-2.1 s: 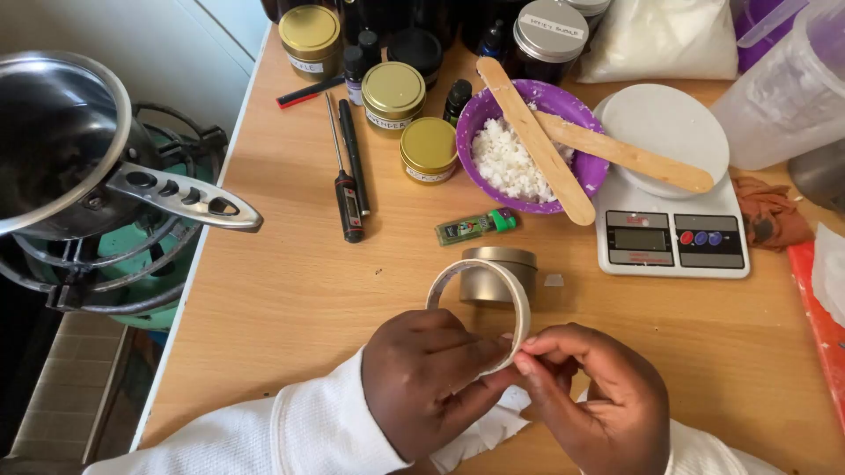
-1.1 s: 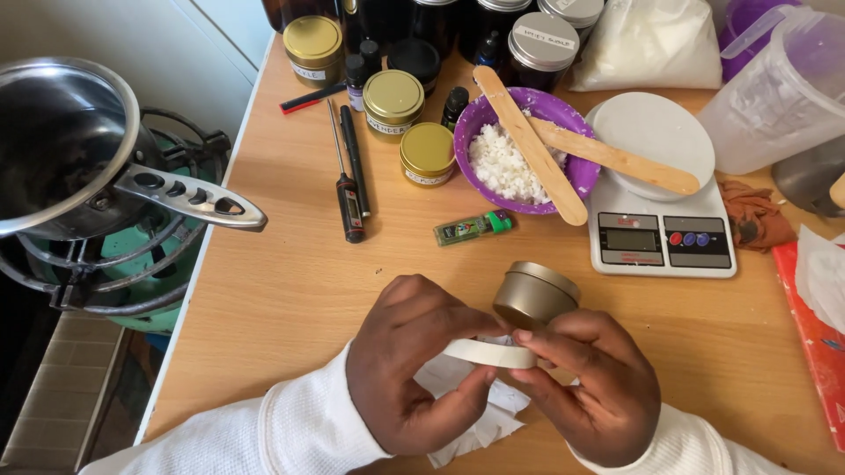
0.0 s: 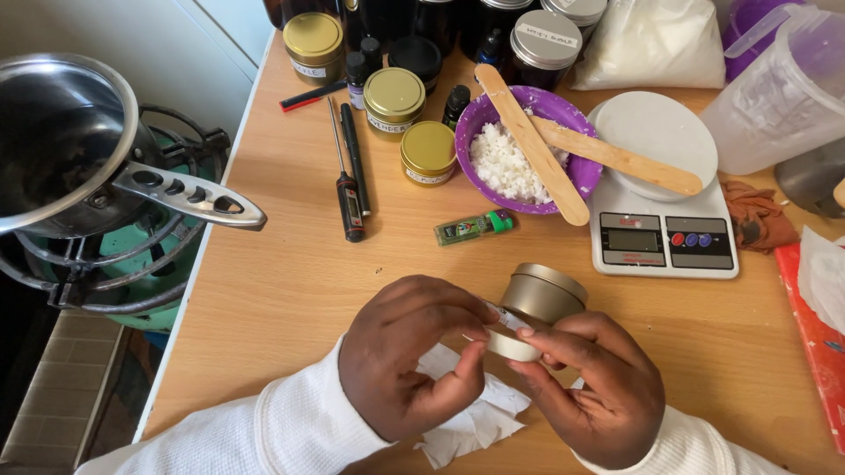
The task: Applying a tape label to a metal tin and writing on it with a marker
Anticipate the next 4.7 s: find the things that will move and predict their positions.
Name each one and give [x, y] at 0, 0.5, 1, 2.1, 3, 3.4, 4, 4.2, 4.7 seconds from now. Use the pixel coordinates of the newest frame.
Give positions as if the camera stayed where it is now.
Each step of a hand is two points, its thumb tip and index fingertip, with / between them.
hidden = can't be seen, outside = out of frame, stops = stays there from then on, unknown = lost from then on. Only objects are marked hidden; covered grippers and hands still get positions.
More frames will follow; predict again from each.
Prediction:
roll of white tape: [494, 332] [491, 315] [486, 297] [489, 298] [493, 297] [490, 294] [486, 289] [487, 289] [496, 292]
left hand: [484, 344]/[484, 334] [500, 361]/[498, 337] [489, 351]/[514, 346] [485, 350]/[513, 354] [495, 344]/[512, 355] [490, 343]/[510, 343] [479, 331]/[509, 333] [483, 332]/[509, 335] [498, 337]/[511, 330]
right hand: [520, 362]/[529, 330] [536, 354]/[543, 326] [534, 345]/[536, 340] [536, 346]/[535, 340] [525, 351]/[534, 341] [531, 344]/[534, 333] [532, 332]/[524, 325] [531, 330]/[524, 326] [526, 344]/[536, 330]

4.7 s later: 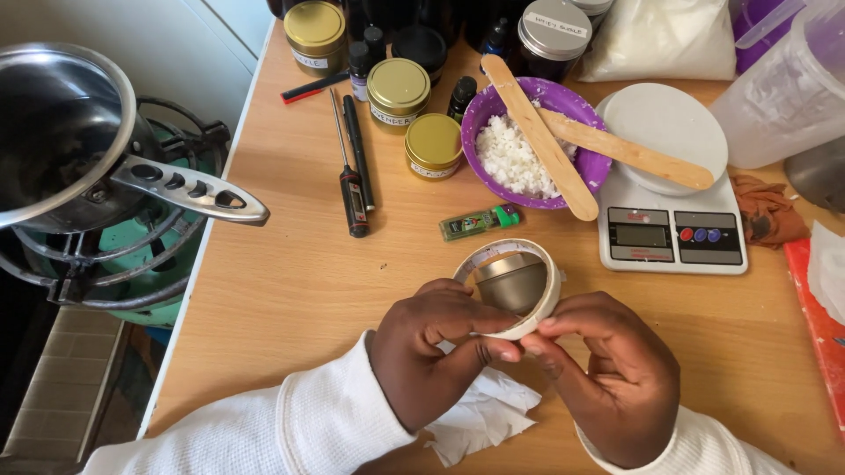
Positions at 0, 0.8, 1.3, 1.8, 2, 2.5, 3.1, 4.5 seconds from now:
roll of white tape: [506, 290] [484, 290] [484, 306] [470, 291] [472, 296] [481, 308] [488, 304] [469, 300]
left hand: [508, 336]/[522, 329] [499, 338]/[517, 329] [514, 364]/[526, 341] [511, 327]/[476, 343] [511, 334]/[493, 348] [514, 337]/[509, 349] [497, 323]/[503, 346] [487, 339]/[462, 353]
right hand: [536, 342]/[546, 329] [533, 324]/[540, 311] [536, 338]/[543, 346] [567, 358]/[570, 354] [525, 341]/[528, 315] [526, 341]/[524, 346] [564, 330]/[545, 319] [508, 341]/[507, 341]

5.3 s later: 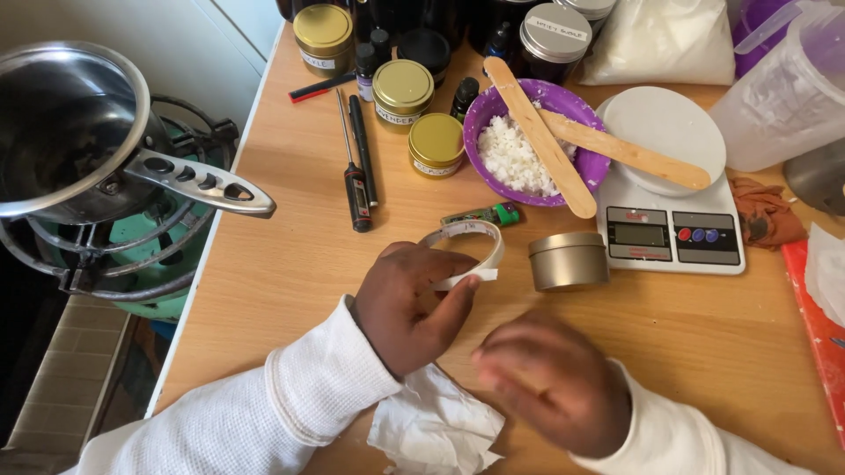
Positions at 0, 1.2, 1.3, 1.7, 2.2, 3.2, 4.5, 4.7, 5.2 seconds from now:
roll of white tape: [461, 256] [461, 236] [462, 238] [460, 238] [462, 245] [460, 248] [463, 247] [461, 250] [460, 262]
left hand: [477, 276]/[449, 302] [475, 284]/[489, 269] [478, 285]/[486, 270] [476, 283]/[486, 272] [478, 290]/[485, 281] [474, 285]/[482, 284] [480, 286]/[490, 281] [481, 286]/[486, 285] [483, 296]/[479, 305]
right hand: [489, 379]/[479, 362] [496, 289]/[492, 281] [495, 286]/[493, 282] [500, 290]/[496, 271] [498, 293]/[497, 282] [505, 295]/[506, 285] [497, 295]/[493, 287] [498, 296]/[493, 293] [493, 305]/[490, 303]

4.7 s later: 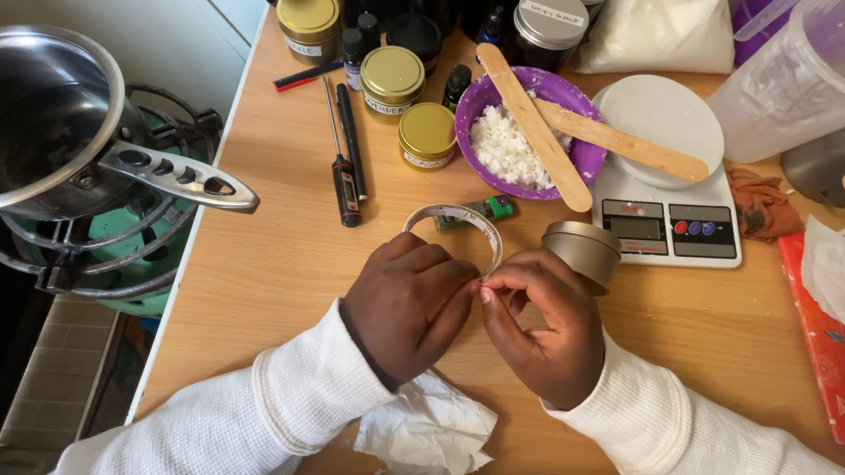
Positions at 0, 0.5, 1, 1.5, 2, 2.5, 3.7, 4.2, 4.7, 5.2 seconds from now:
roll of white tape: [452, 245] [450, 258] [453, 268] [459, 269] [457, 257] [457, 277] [456, 293] stops
left hand: [472, 283]/[478, 282] [473, 293]/[470, 302] [473, 296]/[466, 310] [464, 286]/[469, 306] [469, 302]/[479, 295] [471, 305]/[464, 322] [448, 291]/[469, 305] [446, 290]/[464, 303] [445, 297]/[471, 299] [441, 293]/[472, 301]
right hand: [489, 292]/[485, 289] [484, 303]/[481, 300] [482, 306]/[483, 304] [489, 303]/[484, 300] [490, 296]/[491, 295] [482, 312]/[487, 310] [486, 301]/[486, 305] [482, 309]/[481, 307] [487, 311]/[486, 311] [480, 309]/[482, 292]

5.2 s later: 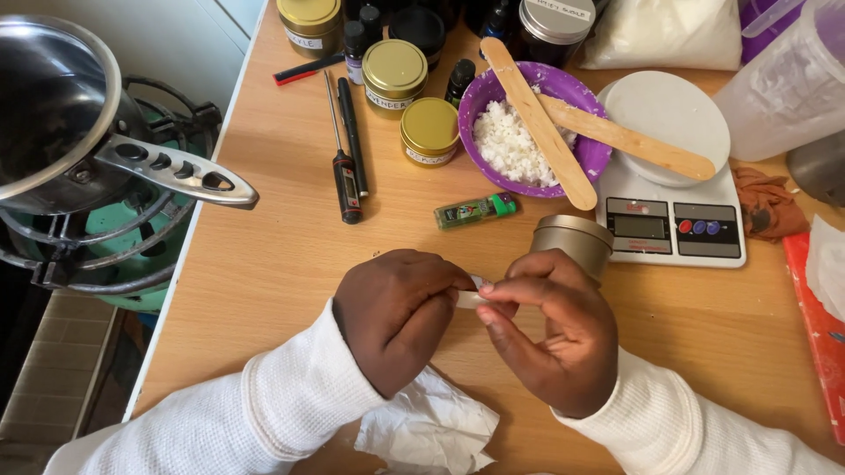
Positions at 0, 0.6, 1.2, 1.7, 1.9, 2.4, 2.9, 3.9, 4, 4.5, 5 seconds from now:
roll of white tape: [459, 293] [460, 296] [460, 299] [461, 299] [460, 299] [462, 303] [461, 305] [466, 309] [467, 310] [469, 308] [455, 253]
left hand: [445, 293]/[477, 301] [447, 294]/[476, 300] [449, 294]/[469, 310] [450, 292]/[470, 306] [449, 291]/[469, 305] [450, 294]/[468, 310] [450, 296]/[469, 313] [456, 297]/[473, 319] [457, 299]/[474, 321] [456, 295]/[468, 316] [428, 256]/[458, 262]
right hand: [484, 309]/[487, 292] [487, 307]/[485, 304] [490, 315]/[485, 309] [492, 314]/[488, 308] [493, 315]/[488, 311] [493, 321]/[488, 317] [492, 323]/[487, 322] [487, 332]/[487, 331] [485, 331]/[488, 333] [484, 335]/[488, 337] [451, 362]/[457, 356]

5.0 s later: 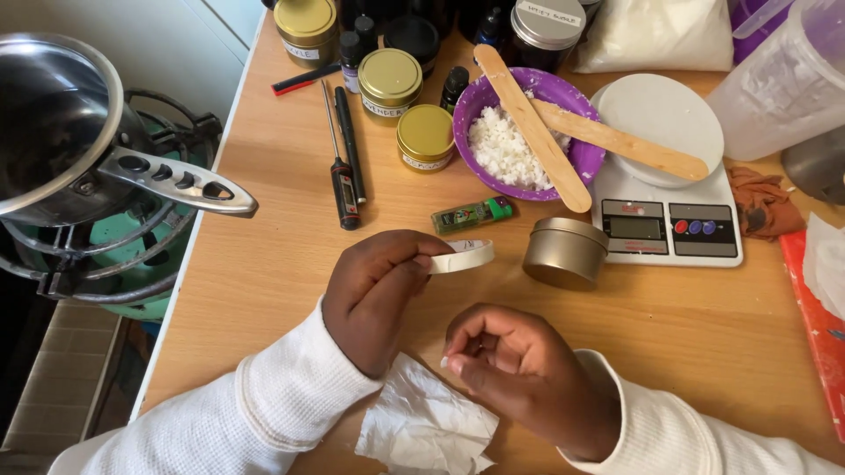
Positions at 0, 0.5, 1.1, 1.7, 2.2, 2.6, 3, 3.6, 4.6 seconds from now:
roll of white tape: [450, 256] [449, 253] [443, 245] [439, 241] [470, 233] [457, 230] [454, 231] [469, 239] [444, 244]
unlabelled bronze metal tin: [565, 253] [565, 253] [513, 273] [478, 328] stops
left hand: [424, 260]/[454, 265] [417, 255]/[446, 267] [407, 247]/[438, 252] [404, 247]/[435, 252] [452, 265]/[480, 269] [459, 280]/[482, 244] [463, 278]/[484, 240] [463, 274]/[485, 251] [440, 257]/[467, 234]
right hand: [449, 364]/[454, 358] [467, 351]/[473, 355] [600, 225]/[595, 223] [545, 272]/[568, 279] [517, 279]/[519, 262] [505, 261]/[505, 244] [501, 265]/[504, 252] [518, 249]/[516, 256] [549, 243]/[544, 257]

